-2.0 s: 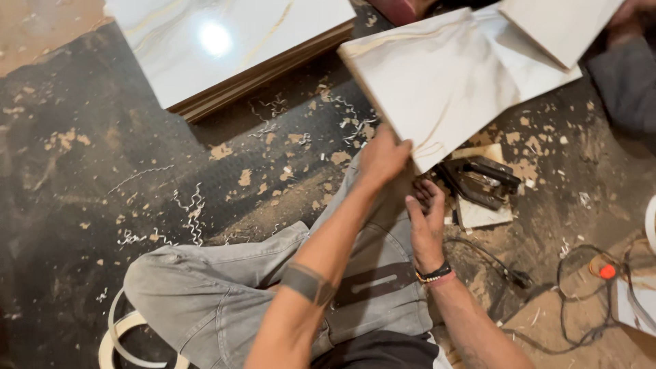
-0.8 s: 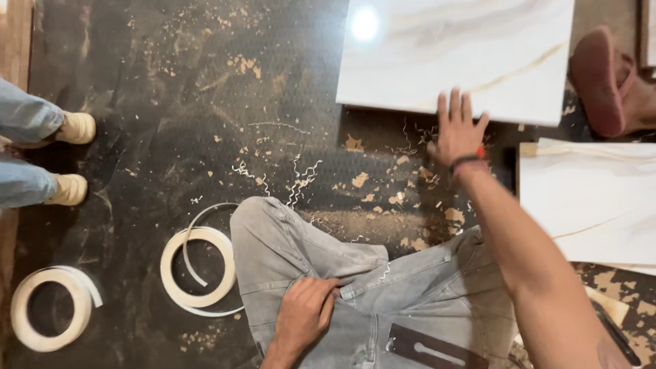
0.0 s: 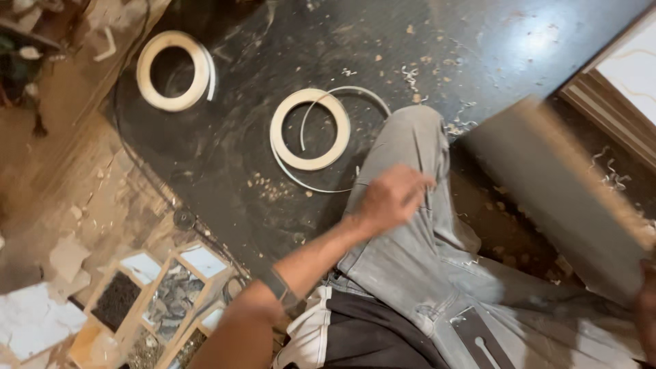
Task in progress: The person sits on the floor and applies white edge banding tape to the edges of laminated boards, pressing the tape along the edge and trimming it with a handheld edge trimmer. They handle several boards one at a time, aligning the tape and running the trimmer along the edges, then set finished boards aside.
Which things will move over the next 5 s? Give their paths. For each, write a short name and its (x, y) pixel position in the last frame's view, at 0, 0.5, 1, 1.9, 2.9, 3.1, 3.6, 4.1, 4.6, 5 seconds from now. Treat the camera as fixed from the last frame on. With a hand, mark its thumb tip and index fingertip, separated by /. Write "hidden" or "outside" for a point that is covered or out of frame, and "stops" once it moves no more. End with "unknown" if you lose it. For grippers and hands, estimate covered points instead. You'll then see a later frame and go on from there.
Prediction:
white marble-patterned laminated board: (564, 200) (543, 216) (597, 261) (653, 288) outside outside (638, 279) (611, 254) (605, 250) (614, 251)
white edge banding tape strip: (318, 99) (328, 93) (371, 62) (600, 262) (589, 255) (589, 253) (576, 244) (566, 230) (548, 214) (546, 207)
left hand: (416, 189)/(425, 182) (294, 111)/(316, 118) outside (497, 188)/(506, 171) outside outside outside outside (615, 280)/(614, 273) (618, 273)/(616, 265)
right hand: (614, 273)/(634, 255) (606, 273)/(615, 265) (601, 270)/(614, 259) outside outside outside outside outside outside outside

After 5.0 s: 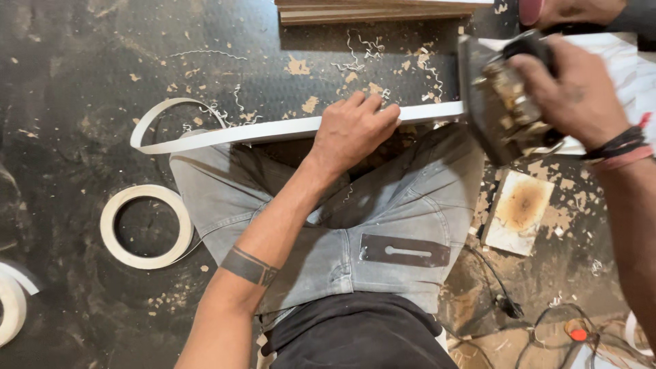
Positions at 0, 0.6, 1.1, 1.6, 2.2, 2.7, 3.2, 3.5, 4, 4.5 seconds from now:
white marble-patterned laminated board: (343, 126) (339, 127) (350, 125) (353, 121) (342, 121) (345, 126) (328, 137) (336, 124) (346, 119) (332, 132)
white edge banding tape strip: (313, 124) (294, 125) (326, 122) (353, 116) (262, 122) (239, 125) (309, 125) (333, 116) (359, 114) (327, 121)
old metal clothes iron with black handle: (504, 100) (440, 104) (368, 116) (547, 93) (291, 116) (260, 124) (449, 103) (411, 101) (262, 127) (454, 93)
left hand: (394, 119)/(386, 116) (370, 124)/(362, 114) (295, 130)/(287, 117) (297, 127)/(286, 116) (240, 131)/(231, 118) (219, 136)/(211, 119) (276, 122)/(264, 100) (215, 134)/(210, 121) (214, 137)/(207, 122) (281, 115)/(273, 93)
right hand: (516, 58)/(529, 61) (445, 63)/(468, 65) (367, 90)/(374, 75) (571, 50)/(581, 51) (280, 77)/(303, 65) (253, 83)/(277, 69) (468, 66)/(479, 63) (430, 63)/(445, 61) (248, 93)/(265, 73) (470, 56)/(479, 62)

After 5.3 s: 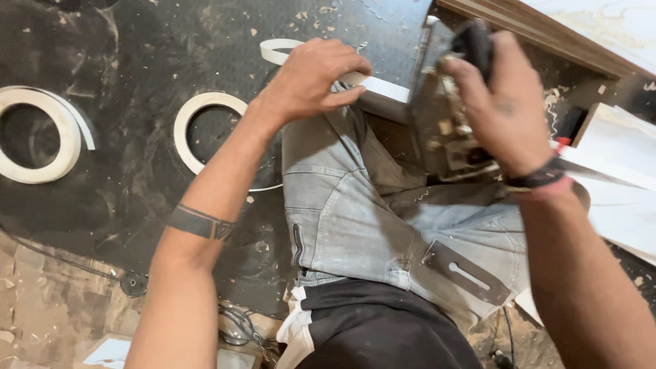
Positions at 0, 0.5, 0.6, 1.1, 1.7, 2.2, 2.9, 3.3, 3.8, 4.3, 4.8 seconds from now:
white marble-patterned laminated board: (482, 133) (488, 126) (487, 126) (492, 130) (503, 140) (501, 141) (501, 145) (503, 147) (488, 145) stops
white edge banding tape strip: (395, 92) (367, 78) (367, 81) (364, 76) (508, 134) (497, 132) (503, 143) (506, 144) (490, 143) stops
old metal clothes iron with black handle: (451, 103) (390, 89) (388, 90) (386, 92) (399, 93) (573, 154) (563, 268) (596, 296) stops
left hand: (362, 88)/(362, 72) (362, 74)/(357, 73) (364, 76)/(361, 74) (348, 71)/(344, 68) (325, 74)/(338, 60) (367, 97)/(370, 76) (484, 163)/(507, 129) (589, 184)/(601, 167) (590, 184)/(600, 166) (563, 172)/(557, 155) (448, 93)/(423, 93)
right hand: (456, 63)/(482, 64) (406, 39)/(432, 34) (410, 40)/(434, 35) (407, 39)/(433, 36) (399, 41)/(427, 36) (588, 120)/(609, 129) (567, 261)/(560, 258) (599, 239)/(630, 220) (618, 189)/(629, 179) (633, 185)/(629, 174) (623, 133)/(603, 141)

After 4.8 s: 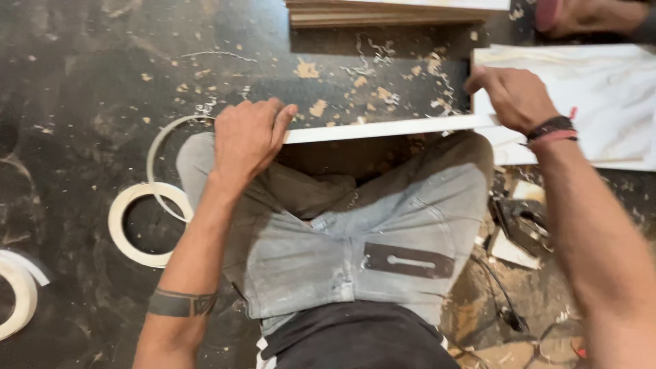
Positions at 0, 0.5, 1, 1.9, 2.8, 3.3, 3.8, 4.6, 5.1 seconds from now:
left hand: (302, 110)/(286, 117) (285, 109)/(275, 115) (464, 123)/(455, 63) (259, 90)/(256, 89) (320, 88)/(299, 67) (253, 83)/(245, 92) (262, 90)/(248, 105) (267, 94)/(257, 102) (266, 91)/(252, 106)
right hand: (482, 73)/(475, 84) (353, 110)/(353, 81) (493, 79)/(476, 88) (273, 94)/(296, 93) (478, 71)/(482, 97) (331, 106)/(337, 94) (590, 45)/(549, 54) (521, 119)/(515, 121) (518, 124)/(520, 128)

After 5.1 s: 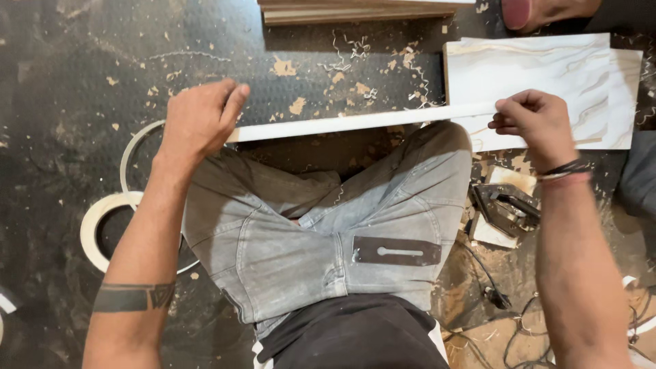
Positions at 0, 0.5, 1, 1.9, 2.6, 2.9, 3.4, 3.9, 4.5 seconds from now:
white edge banding tape strip: (346, 123) (343, 129) (336, 127) (354, 132) (346, 134) (353, 134) stops
flat dark slotted trimming blade: (397, 251) (397, 251) (397, 251) (386, 254) (409, 232) (363, 221) (372, 182) (334, 120) (280, 107)
left hand: (245, 87)/(230, 104) (246, 88)/(238, 97) (242, 88)/(235, 94) (351, 264)/(349, 248) (400, 208)/(398, 195) (384, 204)/(376, 178) (367, 203)/(374, 141) (337, 124)/(340, 114) (315, 126)/(332, 123)
right hand: (492, 110)/(493, 114) (465, 64)/(456, 78) (291, 111)/(297, 84) (520, 106)/(483, 105) (507, 105)/(471, 104) (505, 109)/(467, 103) (502, 109)/(465, 105) (501, 113)/(463, 106) (499, 116)/(456, 113)

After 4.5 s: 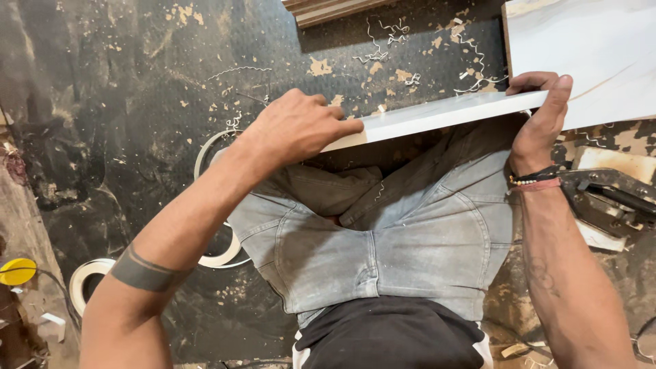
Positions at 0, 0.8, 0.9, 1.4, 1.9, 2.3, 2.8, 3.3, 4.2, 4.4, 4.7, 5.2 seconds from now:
white marble-patterned laminated board: (390, 123) (384, 129) (381, 126) (375, 125) (360, 128) (358, 132) (342, 134) (378, 127) (588, 71) outside outside outside
white edge banding tape strip: (390, 130) (341, 144) (349, 141) (376, 129) (370, 128) (371, 130) (354, 130) (388, 130) hidden hidden hidden hidden
flat dark slotted trimming blade: (302, 113) (508, 68) (495, 65) (376, 107) (466, 76) (400, 82) (238, 117) (320, 167) (450, 244) stops
left hand: (338, 128)/(357, 122) (581, 83)/(589, 74) (555, 74)/(587, 45) (359, 67)/(387, 59) (274, 159)/(231, 131) (284, 155)/(234, 133) (269, 151)/(207, 129) (295, 153)/(291, 152) (362, 207)/(360, 182) (361, 210)/(361, 188) (362, 213)/(358, 185) (335, 215)/(336, 200)
right hand: (572, 87)/(516, 88) (594, 89)/(560, 66) (608, 93)/(565, 73) (477, 135)/(476, 100) (458, 98)/(428, 87) (381, 112)/(355, 110) (250, 114)/(240, 108) (410, 197)/(404, 177) (601, 121)/(604, 111) (636, 105)/(654, 99) (589, 118)/(627, 133) (424, 57)/(441, 12)

